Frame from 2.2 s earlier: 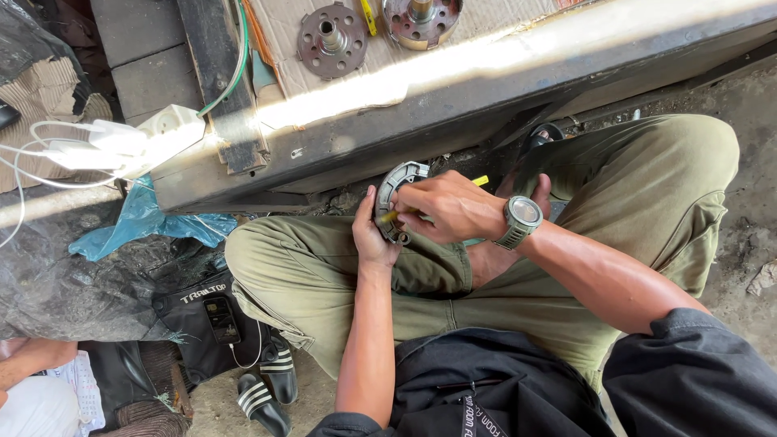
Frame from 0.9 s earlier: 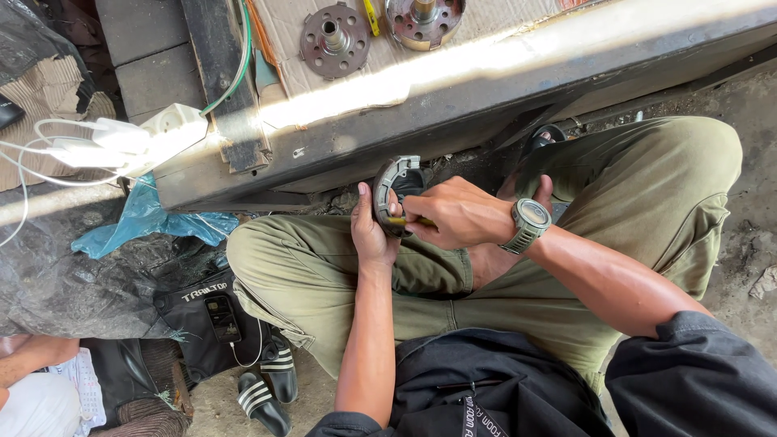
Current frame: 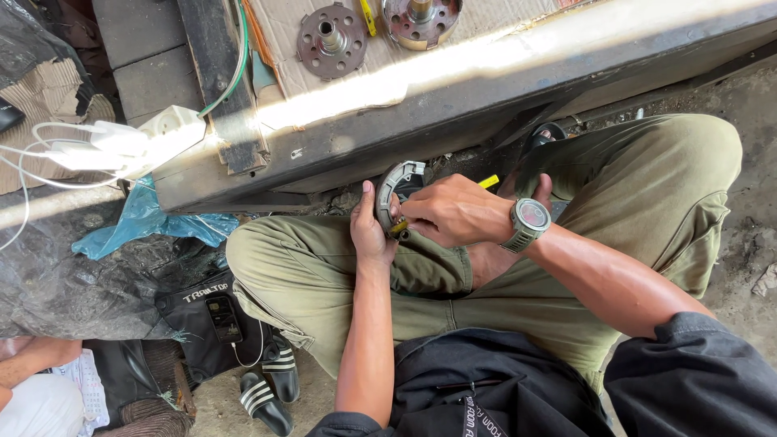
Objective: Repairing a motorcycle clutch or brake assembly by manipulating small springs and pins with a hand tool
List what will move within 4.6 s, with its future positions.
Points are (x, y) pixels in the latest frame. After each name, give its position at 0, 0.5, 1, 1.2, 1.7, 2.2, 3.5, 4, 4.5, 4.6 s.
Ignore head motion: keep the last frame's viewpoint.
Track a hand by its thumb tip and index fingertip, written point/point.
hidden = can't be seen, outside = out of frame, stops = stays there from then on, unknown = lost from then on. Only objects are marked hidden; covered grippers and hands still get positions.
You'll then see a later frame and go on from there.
yellow-handled small brush: (439, 206) (437, 205) (420, 217) (420, 218) (421, 222) (418, 220) (439, 195) (438, 197) (438, 201) (439, 191)
left hand: (363, 179)/(384, 206) (355, 179)/(380, 204) (351, 183)/(380, 203) (349, 186)/(379, 197) (349, 190)/(377, 182) (347, 193)/(372, 175) (350, 183)/(380, 195) (362, 179)/(387, 198) stops
right hand: (411, 225)/(422, 221) (412, 226)/(422, 219) (413, 226)/(419, 218) (414, 227)/(420, 218) (415, 225)/(420, 220) (411, 227)/(417, 218) (421, 212)/(427, 209) (416, 218)/(421, 218) (415, 220)/(419, 216) (415, 204)/(420, 206)

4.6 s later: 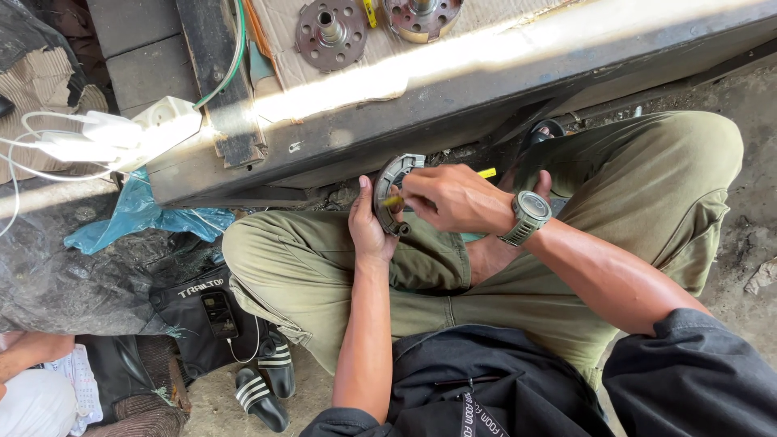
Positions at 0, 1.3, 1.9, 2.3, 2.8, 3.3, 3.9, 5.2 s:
yellow-handled small brush: (437, 188) (434, 184) (432, 168) (428, 175) (431, 172) (427, 180) (425, 200) (434, 189)
left hand: (357, 178)/(382, 191) (355, 180)/(380, 188) (360, 186)/(381, 178) (368, 182)/(377, 172) (356, 180)/(379, 168) (361, 181)/(378, 176) (362, 181)/(380, 186) (367, 179)/(383, 196)
right hand: (414, 202)/(418, 204) (412, 194)/(417, 195) (421, 175)/(426, 171) (418, 182)/(424, 173) (421, 175)/(426, 168) (418, 187)/(425, 179) (412, 203)/(416, 200) (418, 212)/(421, 206)

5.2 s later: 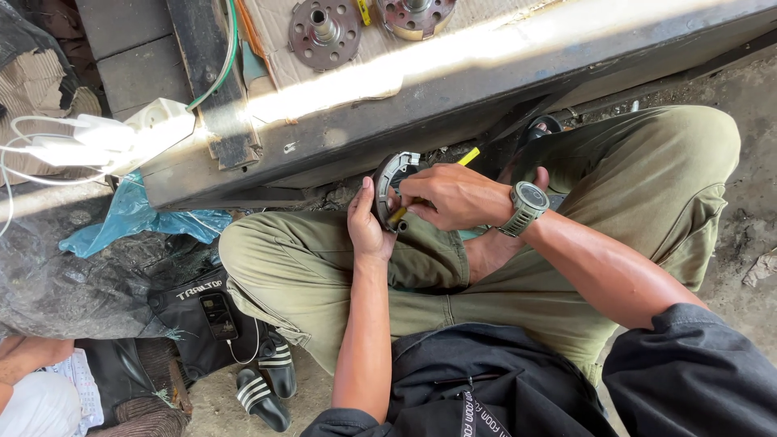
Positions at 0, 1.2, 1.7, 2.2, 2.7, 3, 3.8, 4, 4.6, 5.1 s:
curved metal brake shoe: (381, 185) (374, 181) (380, 176) (367, 200) (359, 211) (356, 215) (367, 217) (374, 214) (378, 204) (376, 197)
yellow-handled small brush: (431, 188) (446, 165) (447, 160) (436, 175) (431, 184) (431, 181) (428, 185) (418, 197) (406, 208) (400, 206)
left hand: (363, 179)/(380, 195) (366, 192)/(372, 172) (361, 191)/(364, 167) (332, 214)/(362, 197) (324, 203)/(351, 210) (323, 206)/(348, 214) (336, 207)/(357, 216) (343, 205)/(361, 214) (347, 203)/(364, 213) (349, 201)/(366, 213)
right hand: (415, 212)/(418, 206) (430, 193)/(429, 186) (433, 176)/(432, 169) (425, 191)/(419, 185) (417, 200)/(419, 195) (418, 198)/(419, 196) (415, 199)/(416, 196) (414, 203)/(412, 201) (401, 213)/(411, 205) (400, 202)/(410, 197)

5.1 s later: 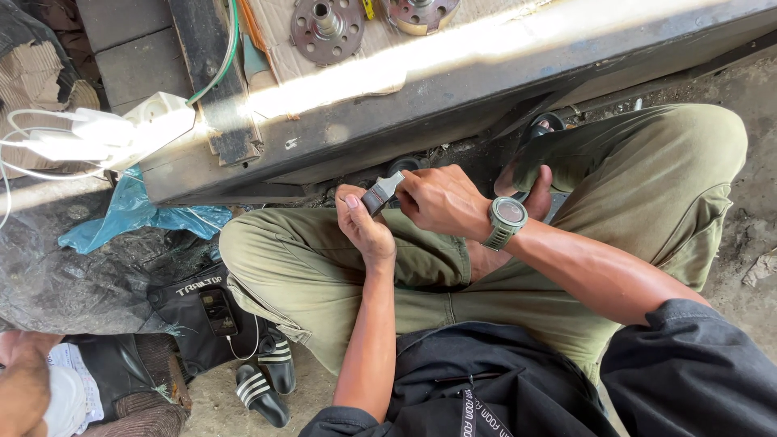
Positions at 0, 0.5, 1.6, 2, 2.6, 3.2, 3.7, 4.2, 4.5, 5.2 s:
curved metal brake shoe: (379, 194) (376, 194) (380, 194) (380, 197) (378, 201) (386, 205) stops
yellow-handled small brush: (403, 204) (397, 201) (411, 182) (416, 175) (441, 156) (439, 151) (441, 152) (452, 145) (451, 146) (452, 152)
right hand: (403, 200)/(413, 195) (401, 214)/(410, 206) (402, 199)/(416, 194) (414, 175)/(415, 172) (407, 204)/(416, 197) (408, 196)/(418, 196) (419, 189)/(416, 197) (412, 191)/(420, 193) (412, 194)/(418, 193) (420, 197)/(417, 199)

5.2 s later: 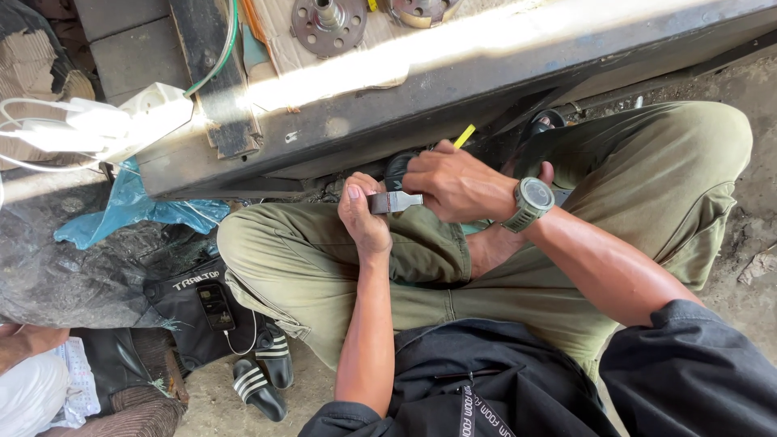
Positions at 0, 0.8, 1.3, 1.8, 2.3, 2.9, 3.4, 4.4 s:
curved metal brake shoe: (390, 203) (392, 203) (398, 209) (396, 209) (395, 208) (393, 214) (400, 231) (417, 238)
yellow-handled small brush: (454, 149) (455, 150) (440, 148) (436, 149) (451, 145) (448, 145) (448, 176) (461, 192)
left hand: (350, 187)/(375, 202) (351, 187)/(376, 202) (357, 187)/(380, 203) (355, 188)/(380, 204) (353, 188)/(380, 203) (353, 190)/(379, 206) (363, 207)/(386, 226) (380, 216)/(405, 236)
right hand: (421, 194)/(418, 196) (414, 192)/(418, 192) (411, 194)/(415, 194) (415, 191)/(416, 201) (415, 198)/(421, 194) (411, 197)/(419, 191) (411, 229)/(421, 225) (439, 245)/(445, 244)

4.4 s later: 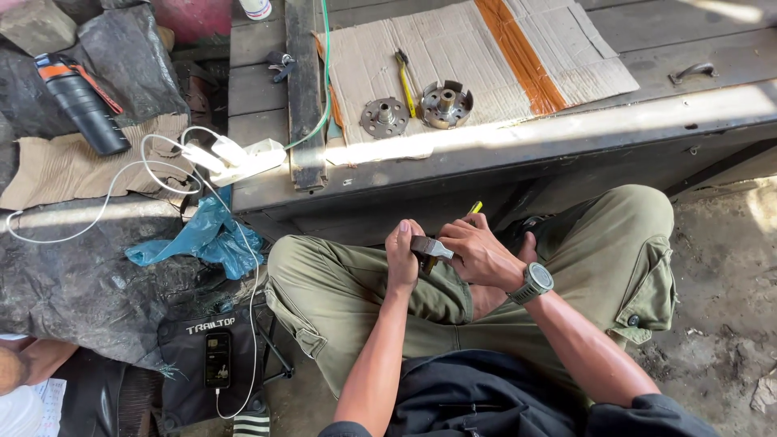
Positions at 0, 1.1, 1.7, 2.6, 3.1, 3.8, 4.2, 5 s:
curved metal brake shoe: (429, 246) (426, 249) (427, 240) (430, 232) (433, 229) (431, 226) (440, 218) (435, 219)
yellow-handled small brush: (469, 216) (476, 222) (483, 213) (475, 212) (477, 209) (483, 208) stops
left hand: (404, 221)/(419, 244) (403, 222)/(418, 245) (403, 212)/(417, 236) (406, 207)/(421, 233) (412, 202)/(428, 228) (416, 213)/(426, 222) (417, 209)/(431, 217) (409, 207)/(428, 213)
right hand: (444, 256)/(450, 254) (448, 260)/(453, 259) (451, 252)/(453, 249) (443, 245)/(451, 245) (441, 242)/(455, 242) (446, 241)/(455, 240) (449, 240)/(448, 239) (447, 241)/(446, 238)

